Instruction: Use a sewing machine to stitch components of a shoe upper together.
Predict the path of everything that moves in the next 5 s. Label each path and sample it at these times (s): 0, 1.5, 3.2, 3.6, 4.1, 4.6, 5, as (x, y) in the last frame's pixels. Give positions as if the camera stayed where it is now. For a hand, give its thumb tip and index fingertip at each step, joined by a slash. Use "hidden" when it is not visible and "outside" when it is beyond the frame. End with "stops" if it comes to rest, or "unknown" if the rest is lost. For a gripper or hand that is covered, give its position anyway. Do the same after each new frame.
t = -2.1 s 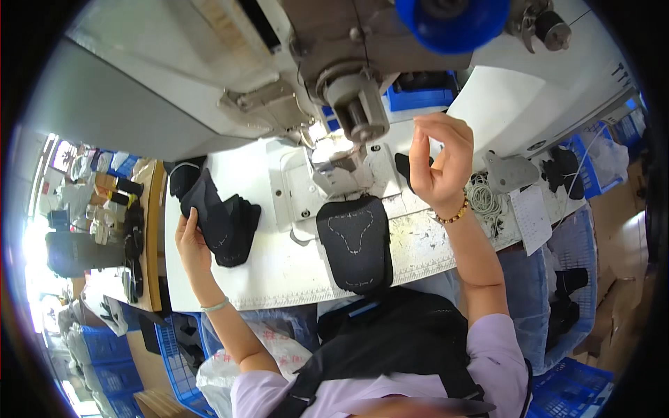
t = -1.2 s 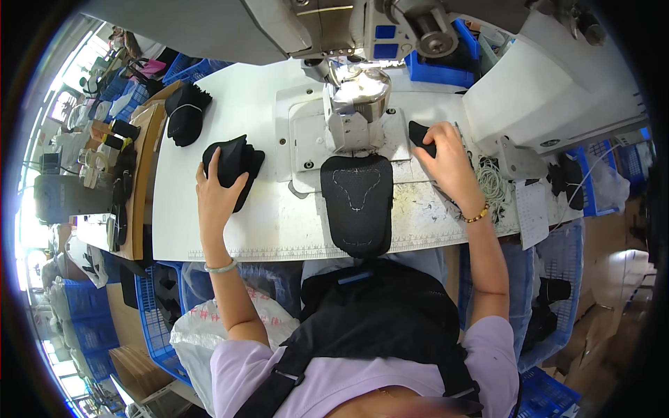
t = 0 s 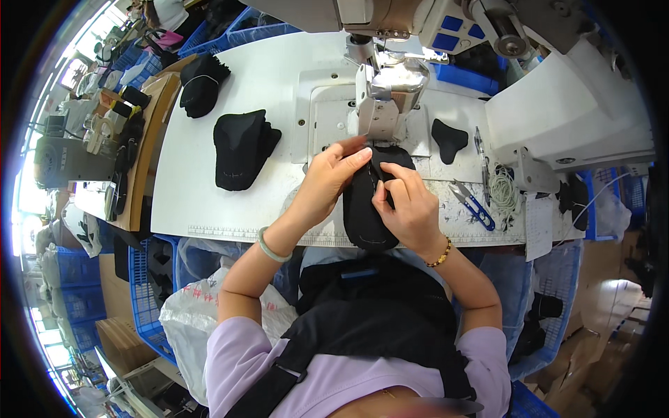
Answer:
black mesh shoe tongue: (367, 195) (374, 166) (370, 156) (359, 140) (369, 114) stops
black T-shaped patch: (376, 168) (377, 137) (368, 128) (353, 111) (360, 76) (364, 76) (365, 80)
left hand: (365, 154)/(365, 144) (373, 146)/(376, 135) (366, 134)/(369, 138) (348, 114)/(357, 118) (356, 68)/(364, 71) (359, 71)/(368, 69) (360, 74)/(371, 71)
right hand: (384, 183)/(391, 183) (388, 143)/(402, 148) (398, 133)/(418, 129) (391, 150)/(370, 148) (378, 122)/(382, 90) (383, 123)/(387, 90) (385, 123)/(389, 91)

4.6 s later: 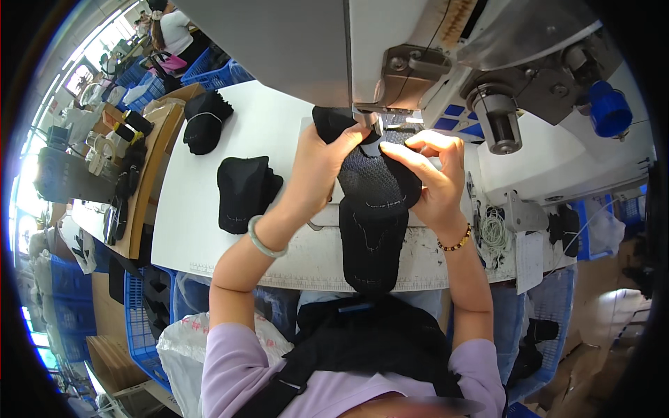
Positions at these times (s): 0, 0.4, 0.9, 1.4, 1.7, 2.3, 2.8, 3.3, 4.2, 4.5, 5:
black mesh shoe tongue: (373, 167) (371, 166) (373, 165) (372, 164) (373, 167) (371, 158) (370, 154) (371, 154) (367, 158) (362, 158) (370, 163)
black T-shaped patch: (367, 138) (368, 141) (372, 144) (368, 147) (370, 149) (361, 140) (356, 138) (340, 135) (347, 149) (349, 157) (371, 165)
left hand: (362, 129)/(370, 126) (363, 132)/(373, 127) (362, 138)/(369, 128) (362, 138)/(370, 133) (365, 138)/(372, 128) (358, 128)/(368, 123) (356, 129)/(366, 123) (354, 134)/(365, 132) (334, 164)/(345, 157) (343, 142)/(350, 133) (361, 162)/(366, 158)
right hand: (383, 179)/(387, 149) (385, 179)/(389, 150) (397, 178)/(395, 156) (388, 182)/(386, 154) (394, 181)/(388, 156) (407, 179)/(389, 160) (424, 167)/(404, 152) (437, 160)/(420, 142) (424, 162)/(433, 161) (426, 167)/(432, 167) (413, 179)/(420, 174)

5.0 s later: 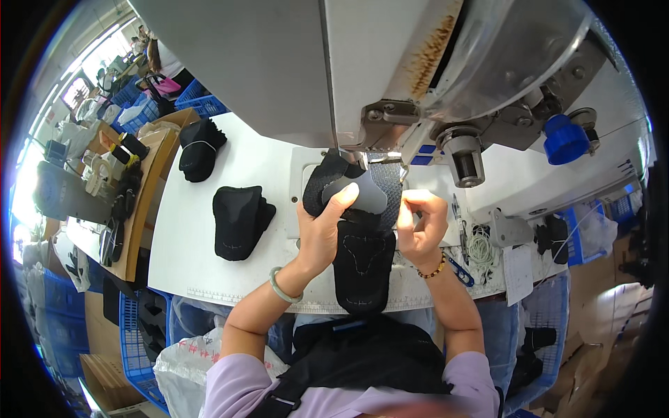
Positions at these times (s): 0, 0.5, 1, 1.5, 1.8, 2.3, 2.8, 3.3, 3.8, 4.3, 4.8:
black mesh shoe tongue: (358, 191) (362, 188) (369, 188) (374, 187) (373, 185) (373, 184) (362, 179) (358, 177) (366, 179) (368, 178) (348, 187)
black T-shaped patch: (359, 192) (365, 188) (371, 191) (375, 193) (377, 192) (373, 186) (363, 178) (356, 173) (365, 176) (367, 176) (346, 183)
left hand: (349, 191)/(354, 187) (332, 212)/(349, 190) (356, 214)/(368, 176) (352, 205)/(366, 185) (350, 203)/(365, 187) (346, 190)/(361, 179) (338, 180)/(354, 170) (334, 173)/(346, 160) (335, 180)/(353, 171) (335, 188)/(350, 176) (332, 193)/(351, 171)
right hand: (399, 204)/(405, 199) (393, 209)/(390, 199) (400, 205)/(394, 196) (402, 202)/(397, 195) (406, 203)/(399, 196) (398, 200)/(393, 193) (377, 203)/(372, 195) (372, 197)/(370, 183) (373, 198)/(374, 184) (379, 197)/(378, 185) (379, 191)/(379, 174)

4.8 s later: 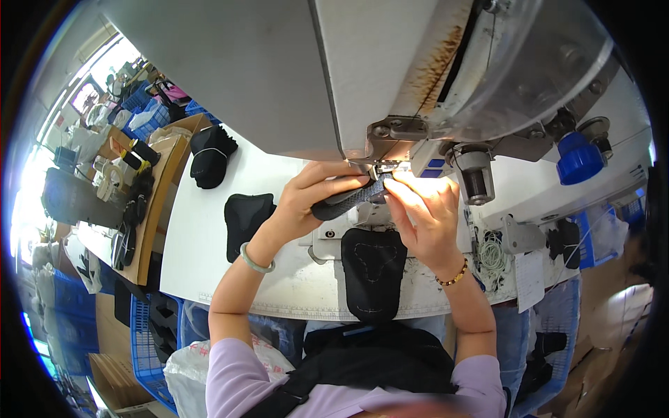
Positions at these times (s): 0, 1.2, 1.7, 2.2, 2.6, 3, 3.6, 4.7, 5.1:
black mesh shoe tongue: (358, 195) (375, 200) (369, 192) (363, 184) (346, 179) (346, 191) (353, 207) (383, 208) (381, 207)
black T-shaped patch: (355, 191) (376, 194) (370, 183) (367, 183) (357, 177) (357, 181) (356, 194) (365, 200) (360, 196)
left hand: (342, 202)/(361, 180) (348, 204)/(367, 182) (349, 191)/(361, 170) (335, 165)/(337, 155) (346, 155)/(351, 141) (347, 166)/(362, 153) (348, 187)/(359, 168) (382, 210)/(383, 203) (381, 203)/(379, 196)
right hand: (390, 199)/(389, 183) (394, 221)/(391, 214) (393, 208)/(383, 195) (389, 200)/(387, 188) (388, 197)/(386, 183) (392, 202)/(385, 189) (379, 218)/(370, 205) (408, 210)/(410, 195) (409, 211)/(407, 195)

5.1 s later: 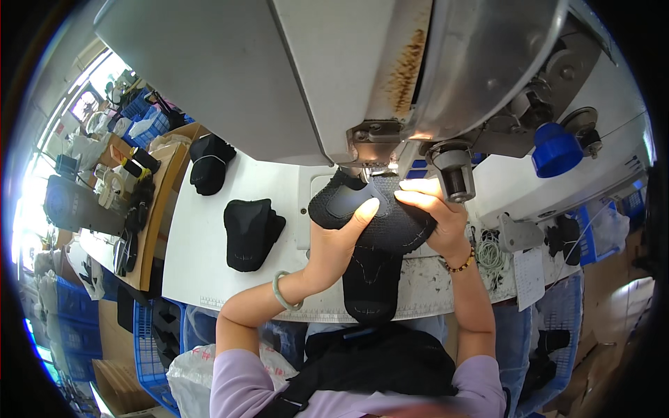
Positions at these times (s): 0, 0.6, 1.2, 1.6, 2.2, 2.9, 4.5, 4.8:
black mesh shoe tongue: (374, 210) (364, 205) (363, 201) (331, 178) (250, 231) stops
black T-shaped patch: (353, 200) (352, 181) (350, 181) (327, 168) (250, 217) stops
black mesh shoe tongue: (371, 280) (371, 280) (371, 280) (371, 280) (371, 280) (371, 280) (371, 250) (371, 250)
black T-shaped patch: (437, 216) (437, 216) (437, 216) (437, 216) (437, 216) (434, 219) (372, 237) (373, 237)
left hand: (375, 206)/(373, 199) (350, 180)/(356, 172) (341, 176)/(352, 175) (304, 157)/(309, 154) (232, 215)/(222, 210) (361, 262)/(351, 238) (371, 240)/(379, 238) (370, 239)/(378, 239)
right hand: (404, 213)/(400, 197) (402, 216)/(389, 203) (402, 210)/(399, 202) (458, 171)/(465, 164) (437, 234)/(445, 226) (436, 226)/(444, 226) (386, 242)/(394, 249) (386, 241)/(394, 250)

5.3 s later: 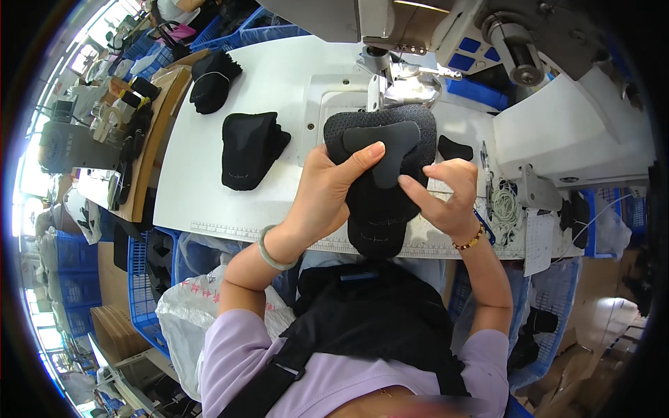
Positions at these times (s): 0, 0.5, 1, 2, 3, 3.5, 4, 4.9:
black mesh shoe tongue: (380, 165) (364, 125) (385, 123) (382, 123) (387, 112) (380, 110) (373, 114) (382, 117)
black T-shaped patch: (386, 145) (364, 91) (376, 94) (381, 100) (366, 88) (350, 95) (354, 101) (382, 115)
left hand: (376, 143)/(386, 139) (350, 89)/(363, 89) (370, 78)/(381, 79) (376, 94)/(383, 87) (367, 85)/(380, 83) (377, 92)/(381, 87) (336, 104)/(348, 94) (377, 105)/(382, 111)
right hand: (415, 177)/(400, 175) (383, 147)/(374, 114) (397, 134)/(397, 104) (398, 144)/(392, 116) (414, 142)/(403, 117) (440, 126)/(434, 109) (443, 104)/(443, 90) (420, 137)/(431, 128)

